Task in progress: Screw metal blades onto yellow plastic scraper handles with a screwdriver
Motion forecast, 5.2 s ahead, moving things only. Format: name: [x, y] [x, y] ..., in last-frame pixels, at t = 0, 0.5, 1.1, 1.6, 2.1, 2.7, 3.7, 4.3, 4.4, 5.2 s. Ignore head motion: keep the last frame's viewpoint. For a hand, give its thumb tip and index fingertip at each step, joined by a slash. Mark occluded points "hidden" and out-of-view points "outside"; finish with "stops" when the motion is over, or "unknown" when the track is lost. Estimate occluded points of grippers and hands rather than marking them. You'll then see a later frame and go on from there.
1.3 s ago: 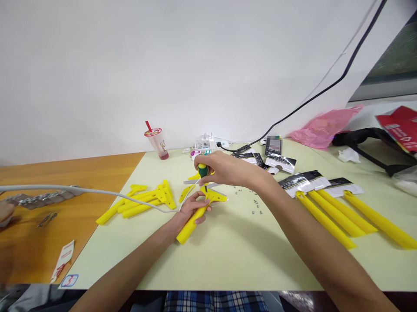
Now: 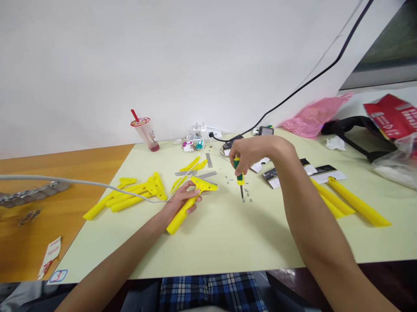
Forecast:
green and yellow screwdriver: [239, 172] [235, 172] [205, 177] [204, 167] [206, 168] [206, 167] [207, 166] stops
small metal screw: hidden [239, 199] [203, 202] [197, 195] [201, 194] [201, 193] [200, 193] [201, 193] [201, 193] [202, 190]
right hand: [236, 180]/[239, 169] [234, 176]/[234, 171] [205, 182]/[204, 178] [201, 174]/[202, 170] [202, 175]/[205, 170] [203, 175]/[203, 170] [206, 175]/[205, 170] [205, 176]/[205, 170] [205, 176]/[205, 170] [206, 172]/[207, 167]

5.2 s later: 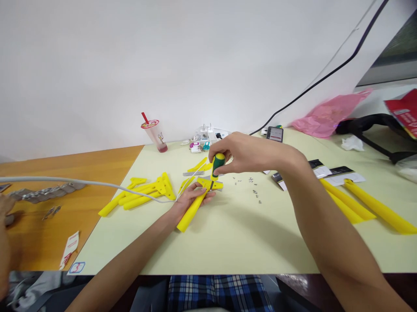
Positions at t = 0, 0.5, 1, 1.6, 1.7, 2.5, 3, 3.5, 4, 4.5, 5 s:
green and yellow screwdriver: [218, 165] [217, 165] [218, 166] [217, 167] [217, 167] [214, 168] [226, 152] [232, 148] [226, 155] [215, 163] [213, 165]
yellow plastic scraper: [196, 204] [196, 203] [196, 204] [196, 204] [196, 204] [196, 204] [192, 198] [189, 200] [197, 187] stops
small metal screw: [212, 190] [213, 191] [213, 191] [213, 192] [213, 192] [214, 182] [215, 176] [219, 175] [220, 184] [213, 185] [211, 187]
left hand: [207, 189]/[203, 185] [208, 189]/[206, 184] [209, 190]/[206, 184] [208, 189]/[206, 184] [208, 189]/[205, 184] [208, 189]/[205, 183] [202, 183]/[202, 176] [205, 188]/[200, 183] [211, 186]/[200, 183] [207, 185]/[202, 176] [204, 190]/[202, 179]
right hand: [215, 172]/[216, 167] [216, 173]/[215, 168] [216, 174]/[216, 169] [216, 174]/[215, 169] [216, 174]/[215, 169] [207, 175]/[227, 165] [217, 156]/[237, 152] [221, 152]/[240, 148] [219, 162]/[237, 156] [211, 169]/[222, 165] [211, 169]/[221, 165]

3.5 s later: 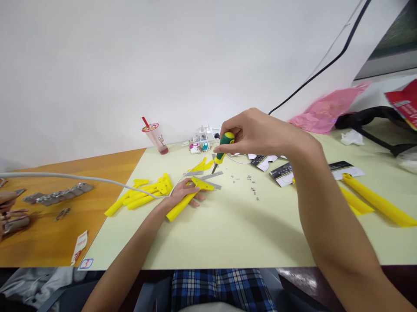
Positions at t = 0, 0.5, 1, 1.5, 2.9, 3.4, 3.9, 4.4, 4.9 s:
green and yellow screwdriver: [223, 147] [219, 154] [211, 162] [209, 164] [206, 168] [207, 168] [207, 169] [203, 167] [207, 167]
yellow plastic scraper: [188, 198] [196, 186] [200, 185] [198, 186] [199, 185] [203, 184] stops
small metal screw: [212, 173] [214, 181] [209, 184] [207, 185] [205, 186] hidden hidden hidden hidden
left hand: [203, 187]/[200, 182] [209, 185]/[199, 183] [206, 184]/[201, 176] [203, 189]/[201, 179] [201, 188]/[202, 181] [201, 189]/[209, 184] stops
right hand: [213, 151]/[232, 147] [213, 161]/[229, 155] [207, 168]/[217, 163] [207, 168]/[217, 164] [205, 173]/[208, 170] [204, 172]/[209, 171] [205, 170]/[206, 169] [200, 170]/[200, 167] [209, 172]/[204, 165]

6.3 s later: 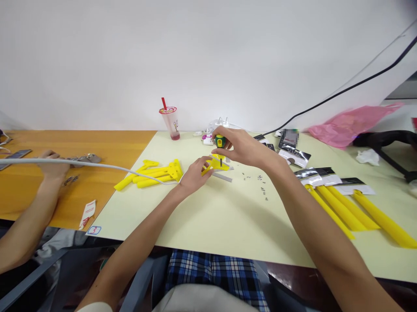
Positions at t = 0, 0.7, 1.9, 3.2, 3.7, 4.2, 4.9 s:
green and yellow screwdriver: [220, 144] [221, 142] [216, 149] [216, 150] [213, 151] [213, 147] [232, 165]
yellow plastic scraper: [212, 167] [200, 179] [203, 181] [204, 185] stops
left hand: [213, 169]/[213, 159] [213, 161]/[214, 161] [206, 159]/[207, 157] [209, 163]/[210, 162] [206, 162]/[205, 161] [206, 161]/[207, 161] [211, 163]/[212, 159]
right hand: [215, 151]/[213, 142] [213, 149]/[214, 145] [214, 151]/[208, 147] [215, 154]/[205, 149] [214, 157]/[206, 153] [210, 154]/[207, 146] [225, 168]/[230, 159]

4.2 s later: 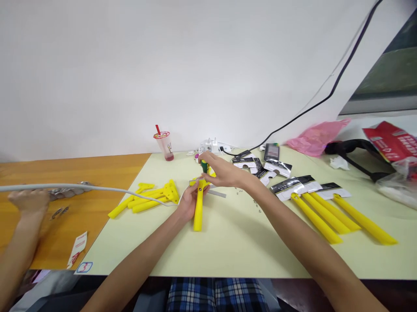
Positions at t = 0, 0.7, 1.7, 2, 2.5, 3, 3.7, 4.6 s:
green and yellow screwdriver: [205, 167] [223, 182] [223, 181] [225, 179] [228, 179] [228, 182] [227, 185] [226, 201]
yellow plastic scraper: [199, 203] [200, 203] [200, 201] [201, 201] [198, 201] [198, 201] [198, 202] [199, 194]
left hand: [200, 180]/[201, 179] [205, 181]/[205, 177] [205, 181]/[206, 174] [198, 175]/[208, 172] [196, 174]/[209, 176] [195, 174]/[207, 175] [205, 182]/[207, 175] [207, 178]/[204, 183]
right hand: [203, 173]/[199, 166] [218, 185]/[221, 177] [217, 186]/[222, 175] [220, 184]/[225, 172] [222, 183]/[228, 173] [221, 185]/[227, 175] [218, 187]/[227, 179] [218, 198]/[224, 199]

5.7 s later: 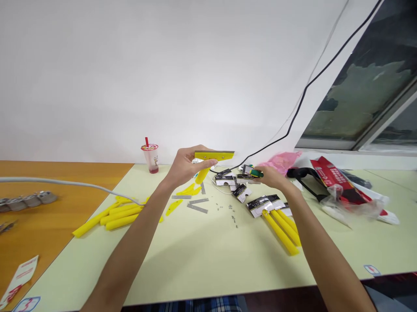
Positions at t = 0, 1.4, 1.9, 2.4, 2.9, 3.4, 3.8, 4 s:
green and yellow screwdriver: [257, 173] [219, 161] [218, 161] [216, 159] [214, 154] [212, 161] [216, 158] [219, 156]
yellow plastic scraper: [207, 165] [194, 150] [191, 153] [202, 168] [198, 165] [197, 155] [198, 157] [205, 157]
black and white cardboard sleeve: [250, 176] [205, 173] [200, 165] [196, 165] [193, 156] [194, 150] [195, 160] [193, 160]
left hand: [219, 162]/[218, 159] [194, 141]/[190, 138] [187, 142]/[184, 140] [205, 156]/[202, 156] [198, 150]/[195, 152] [199, 155]/[194, 140] [197, 159]/[186, 148] [194, 162]/[192, 148]
right hand: [255, 180]/[253, 177] [226, 166]/[226, 166] [224, 166]/[221, 166] [217, 162]/[216, 162] [202, 158]/[208, 141] [202, 166]/[206, 167] [207, 164]/[209, 162] [211, 161]/[208, 156]

